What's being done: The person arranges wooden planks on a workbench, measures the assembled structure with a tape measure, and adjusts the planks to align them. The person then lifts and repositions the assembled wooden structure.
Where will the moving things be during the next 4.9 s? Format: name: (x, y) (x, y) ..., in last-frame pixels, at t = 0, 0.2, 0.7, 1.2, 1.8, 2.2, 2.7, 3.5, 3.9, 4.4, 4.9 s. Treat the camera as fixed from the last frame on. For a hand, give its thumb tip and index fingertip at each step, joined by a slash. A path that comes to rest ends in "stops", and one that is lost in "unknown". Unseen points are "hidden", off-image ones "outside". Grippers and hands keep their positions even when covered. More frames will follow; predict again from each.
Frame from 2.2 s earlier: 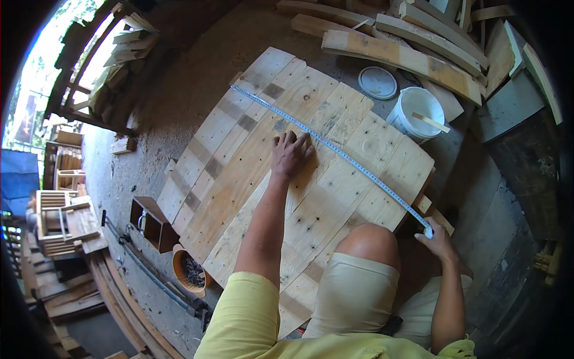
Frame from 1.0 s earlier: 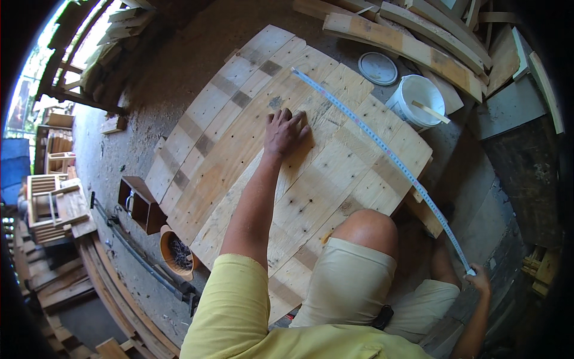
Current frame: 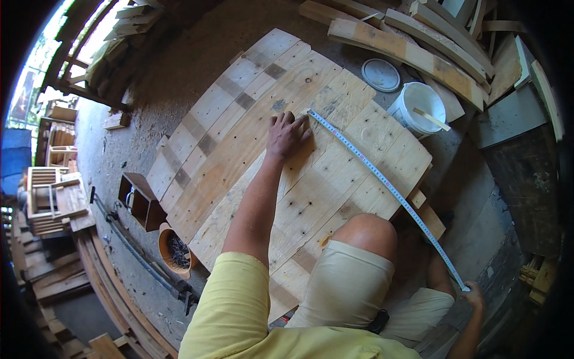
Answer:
tape measure: (397, 194) (396, 193) (370, 123) (333, 132) (334, 134) (334, 135) (336, 139) (349, 159) (354, 169) (343, 153) (339, 150)
left hand: (308, 131)/(305, 118) (308, 131)/(304, 118) (308, 131)/(304, 119) (310, 131)/(305, 120) (308, 131)/(306, 119) (308, 131)/(304, 118) (308, 130)/(302, 114) (314, 126)/(314, 107) unknown
right hand: (462, 296)/(464, 289) (462, 295)/(463, 289) (453, 260)/(453, 254) (413, 218)/(414, 221) (417, 219)/(419, 220) (417, 218)/(419, 219) (415, 218)/(416, 219) (421, 236)/(421, 237) (413, 255)/(418, 243) (395, 217)/(397, 212) (398, 211)/(399, 211)

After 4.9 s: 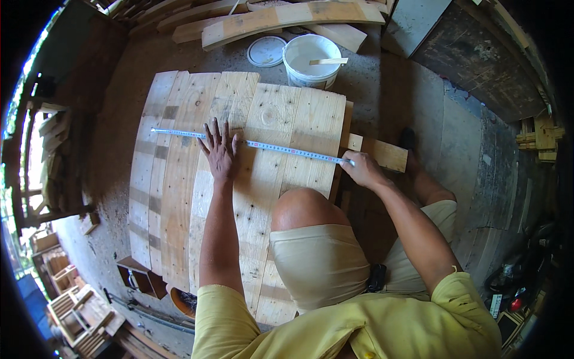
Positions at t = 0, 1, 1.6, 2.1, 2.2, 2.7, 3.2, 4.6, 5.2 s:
tape measure: (255, 144) (285, 139) (276, 137) (275, 136) (275, 136) (277, 135) (271, 132) (275, 126) (278, 122)
right hand: (342, 164)/(345, 163) (357, 168)/(357, 157) (345, 154)/(352, 156) (342, 151)/(352, 155) (342, 152)/(352, 156) (342, 151)/(352, 154) (344, 150)/(355, 152) (347, 147)/(358, 152) (352, 146)/(363, 151)

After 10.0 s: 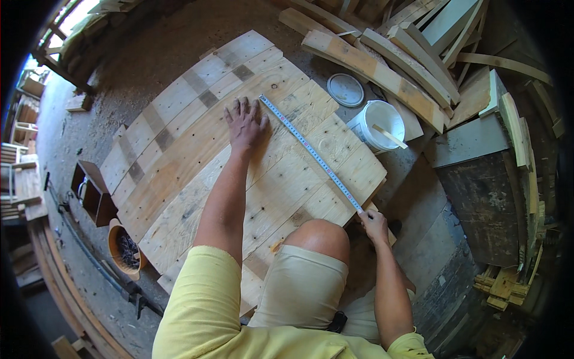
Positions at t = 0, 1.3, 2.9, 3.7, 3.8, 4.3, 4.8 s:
tape measure: (314, 154) (314, 152) (311, 156) (315, 163) (317, 164) (321, 172) (319, 172)
left hand: (265, 117)/(254, 100) (266, 117)/(256, 99) (263, 116)/(254, 100) (263, 118)/(263, 100) (263, 119)/(264, 103) (267, 120)/(269, 110) (267, 122)/(270, 113)
right hand: (360, 211)/(364, 220) (360, 210)/(363, 220) (359, 212)/(362, 219) (359, 213)/(363, 218) (359, 213)/(362, 217) (358, 224)/(362, 219) (356, 227)/(357, 217)

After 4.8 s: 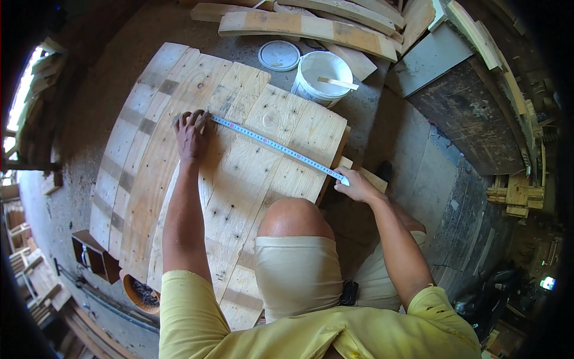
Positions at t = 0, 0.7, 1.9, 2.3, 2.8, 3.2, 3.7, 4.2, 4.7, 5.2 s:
tape measure: (278, 147) (279, 146) (278, 142) (278, 141) (278, 139) (279, 143) (319, 126) (381, 137) (378, 124) (361, 121)
left hand: (207, 122)/(207, 112) (217, 128)/(221, 119) (200, 120)/(196, 118) (199, 118)/(194, 116) (200, 117)/(194, 114) (200, 118)/(194, 116) (196, 117)/(190, 112) (148, 243)/(133, 240) (163, 282)/(164, 287) (171, 297)/(180, 302)
right hand: (336, 187)/(335, 177) (335, 172)/(336, 172) (334, 168)/(336, 170) (334, 169)/(337, 170) (335, 168)/(337, 170) (335, 169)/(337, 171) (353, 177)/(352, 183) (365, 167)/(366, 168) (358, 141)/(363, 144) (347, 150)/(351, 146)

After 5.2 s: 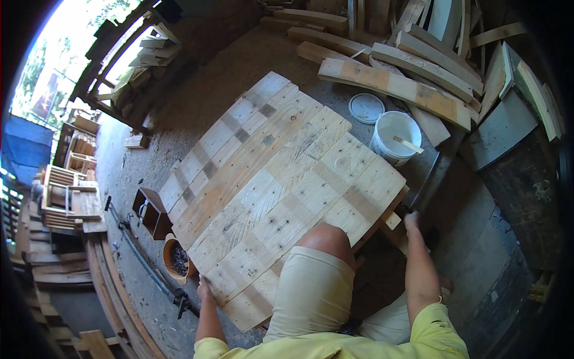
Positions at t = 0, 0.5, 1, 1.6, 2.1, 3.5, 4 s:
wide pale plank with dark bands: (290, 211) (289, 220) (285, 224) (265, 193) (269, 201) (259, 196) (259, 196)
rough-sawn yellowish plank: (265, 185) (265, 185) (265, 185) (265, 185) (265, 185) (277, 225) (265, 231)
left hand: (200, 273)/(204, 283) (208, 285)/(210, 291) (206, 288)/(211, 296) (189, 259)/(189, 265) (196, 266)/(200, 273) (204, 275)/(207, 281) (208, 281)/(210, 292)
right hand: (406, 210)/(412, 208) (371, 162)/(377, 148) (355, 157)/(371, 146) (338, 136)/(352, 120) (343, 146)/(356, 127) (356, 144)/(364, 136) (359, 143)/(369, 133)

